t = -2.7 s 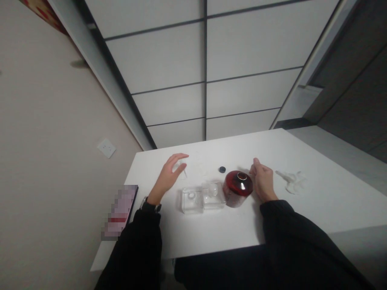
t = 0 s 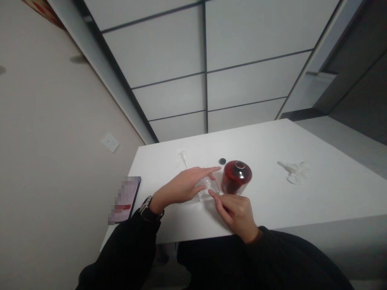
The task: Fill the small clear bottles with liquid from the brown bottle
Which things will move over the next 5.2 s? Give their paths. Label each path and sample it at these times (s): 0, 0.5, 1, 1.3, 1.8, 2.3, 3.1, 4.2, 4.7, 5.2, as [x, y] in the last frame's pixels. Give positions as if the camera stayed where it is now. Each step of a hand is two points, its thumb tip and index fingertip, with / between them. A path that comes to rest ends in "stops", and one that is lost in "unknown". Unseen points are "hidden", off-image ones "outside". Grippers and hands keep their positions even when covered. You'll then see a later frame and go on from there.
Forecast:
brown bottle: [236, 177] [236, 177] [236, 177] [236, 177] [236, 177] [236, 177] [236, 177] [236, 177] [238, 184] [231, 196]
white pump cap with tube: [207, 181] [203, 180] [203, 183] [203, 183] [203, 182] [199, 173] [200, 171] [193, 153] stops
left hand: [208, 187]/[221, 169] [208, 186]/[214, 164] [210, 194]/[212, 163] [212, 201]/[209, 161] [205, 191]/[214, 161] [203, 179]/[205, 164] [204, 177]/[205, 163] [197, 150]/[196, 143] [189, 200]/[178, 172] [186, 203]/[179, 181]
right hand: [215, 197]/[208, 196] [208, 194]/[212, 177] [207, 195]/[211, 179] [205, 195]/[210, 179] [204, 195]/[210, 179] [204, 194]/[210, 179] [205, 194]/[210, 179] [238, 191]/[244, 191] [223, 190]/[238, 172] [217, 204]/[234, 182]

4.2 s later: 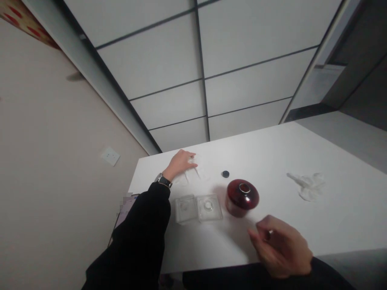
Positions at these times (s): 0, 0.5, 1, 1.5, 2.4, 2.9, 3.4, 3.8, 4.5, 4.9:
brown bottle: [241, 197] [244, 206] [238, 221] [233, 205] [239, 221] [235, 240] [225, 239] [216, 239] [211, 230] [209, 232]
small clear square bottle: [186, 209] [186, 203] [188, 208] [189, 219] [184, 219] [183, 218] [184, 209] [174, 231] [177, 219] [176, 218]
left hand: [199, 163]/[197, 155] [192, 221]/[179, 189] [189, 224]/[181, 198] [184, 229]/[177, 199] [184, 236]/[174, 212] [183, 228]/[177, 201] [186, 223]/[177, 199] [175, 261]/[166, 218] [175, 247]/[172, 207] [175, 246]/[175, 205]
right hand: [244, 221]/[252, 222] [227, 214]/[244, 190] [221, 230]/[240, 202] [220, 213]/[231, 188] [223, 233]/[237, 200] [222, 264]/[222, 215] unknown

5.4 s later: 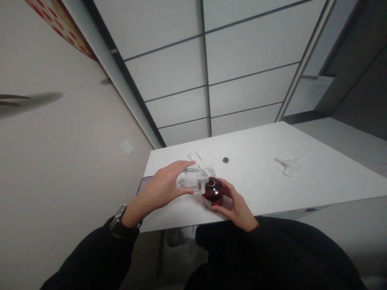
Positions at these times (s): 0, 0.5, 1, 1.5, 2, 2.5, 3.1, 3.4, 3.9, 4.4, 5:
left hand: [194, 191]/[196, 164] [192, 192]/[197, 164] [194, 190]/[199, 165] [194, 189]/[199, 164] [192, 188]/[199, 162] [190, 188]/[198, 161] [189, 188]/[199, 161] [188, 188]/[199, 161] [189, 185]/[199, 160] stops

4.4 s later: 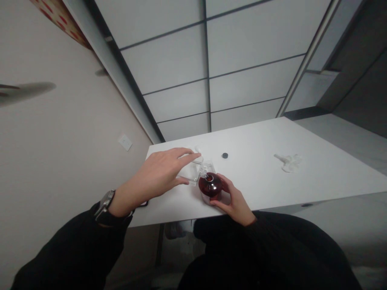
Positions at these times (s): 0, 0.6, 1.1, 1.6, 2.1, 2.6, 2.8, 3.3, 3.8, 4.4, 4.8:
left hand: [186, 180]/[198, 156] [187, 178]/[199, 155] [188, 177]/[201, 155] [187, 180]/[202, 156] [187, 181]/[203, 157] [187, 181]/[203, 157] stops

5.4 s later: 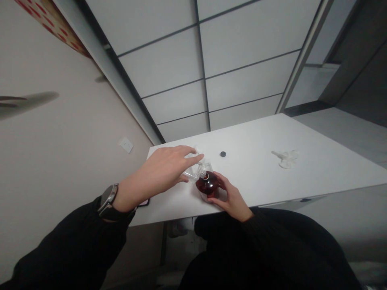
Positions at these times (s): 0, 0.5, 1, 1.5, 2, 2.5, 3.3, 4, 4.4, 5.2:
brown bottle: [207, 184] [207, 184] [207, 184] [207, 184] [207, 184] [207, 185] [207, 185] [207, 187] [209, 187] [213, 190]
small clear square bottle: [193, 168] [194, 169] [194, 169] [196, 169] [197, 170] [199, 171] [205, 174] hidden hidden hidden
left hand: [186, 177]/[201, 157] [187, 177]/[201, 157] [188, 179]/[199, 159] [189, 179]/[201, 163] [189, 179]/[202, 162] [189, 175]/[204, 165] [199, 171]/[205, 170] [207, 171]/[207, 174] [208, 171]/[208, 174] [213, 174]/[212, 177]

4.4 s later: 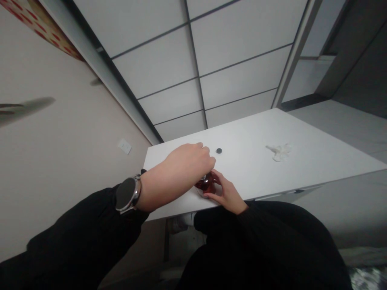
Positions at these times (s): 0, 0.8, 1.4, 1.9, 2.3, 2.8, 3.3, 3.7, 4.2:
brown bottle: [204, 183] [208, 186] [209, 187] [208, 187] [204, 182] [202, 180] [205, 183] [207, 184] [225, 170]
left hand: [200, 167]/[201, 170] [206, 170]/[205, 173] [206, 171]/[205, 173] [205, 170]/[205, 173] [200, 168]/[202, 169] [180, 182]/[181, 161] [174, 177]/[168, 168] [173, 176]/[173, 169] [176, 179]/[171, 168]
right hand: [203, 195]/[207, 169] [203, 195]/[206, 170] [203, 194]/[206, 171] [203, 194]/[206, 171] [203, 195]/[207, 169] [203, 195]/[206, 169] [205, 195]/[210, 169] [205, 194]/[207, 174] [219, 178]/[228, 162]

